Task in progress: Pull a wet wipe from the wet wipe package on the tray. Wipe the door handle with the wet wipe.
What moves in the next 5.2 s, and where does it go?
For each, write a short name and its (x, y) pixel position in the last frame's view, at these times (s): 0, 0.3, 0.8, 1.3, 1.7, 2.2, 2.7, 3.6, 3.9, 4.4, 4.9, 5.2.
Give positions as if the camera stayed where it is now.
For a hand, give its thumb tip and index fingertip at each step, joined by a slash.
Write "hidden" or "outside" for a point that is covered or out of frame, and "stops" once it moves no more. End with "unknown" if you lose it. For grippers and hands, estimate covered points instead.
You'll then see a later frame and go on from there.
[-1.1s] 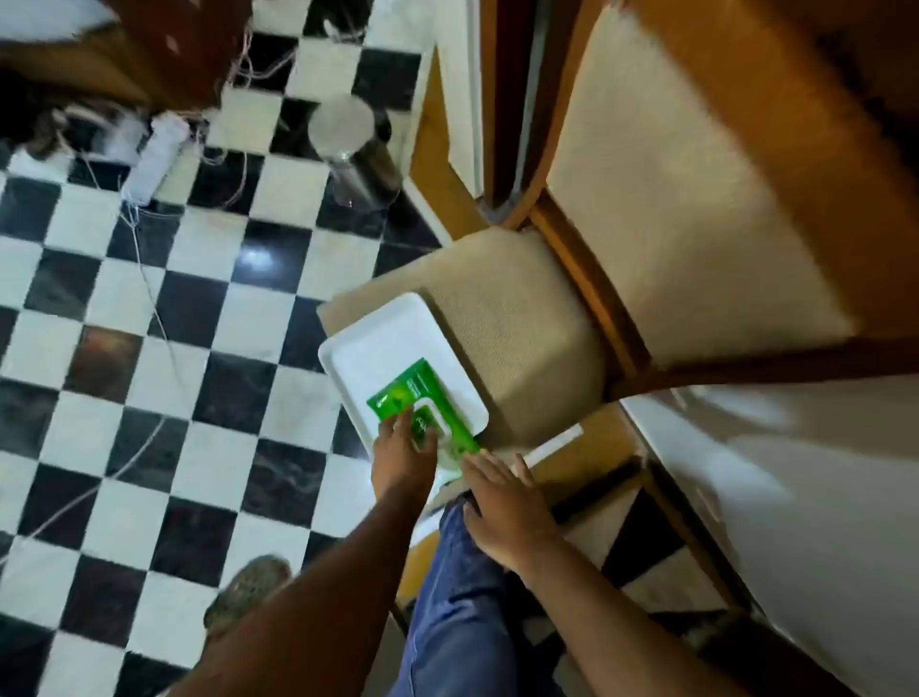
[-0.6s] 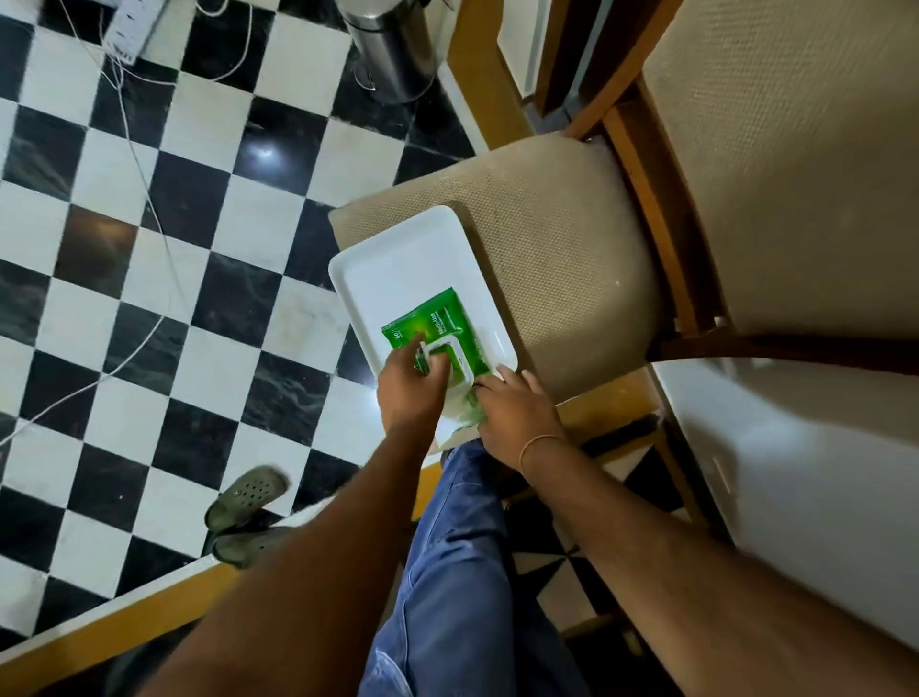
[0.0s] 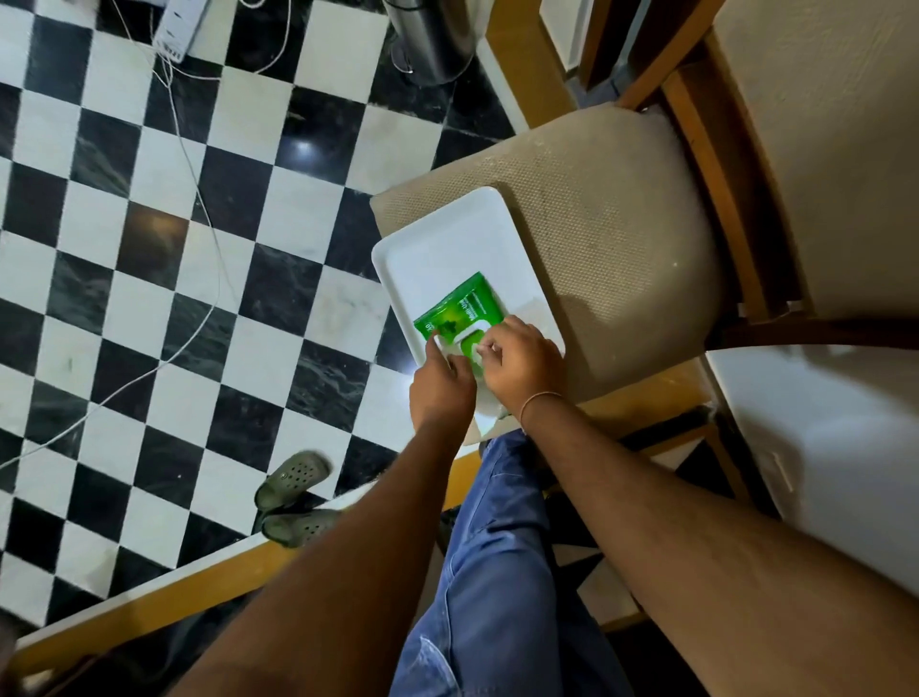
white wet wipe: hidden (544, 322) outside hidden hidden hidden hidden hidden outside hidden hidden hidden
green wet wipe package: (471, 339) (475, 352) (481, 357) stops
left hand: (452, 357)/(434, 336) (467, 350)/(426, 319) outside unknown
right hand: (489, 345)/(489, 352) (593, 326)/(591, 322) outside unknown

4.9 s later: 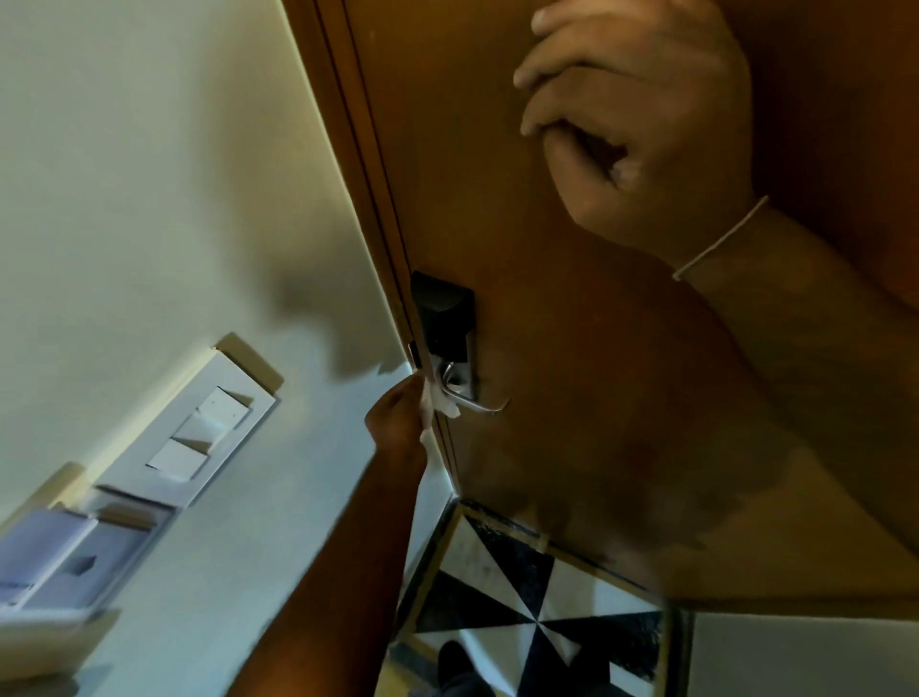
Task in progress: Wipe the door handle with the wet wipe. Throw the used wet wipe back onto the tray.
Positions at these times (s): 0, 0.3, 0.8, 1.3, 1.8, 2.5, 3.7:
white wet wipe: (437, 401) (423, 466) outside outside outside outside outside
left hand: (430, 387)/(434, 403) (413, 460)/(410, 437) outside outside outside outside outside
right hand: (554, 67)/(549, 105) (448, 416)/(442, 405) outside outside outside outside outside

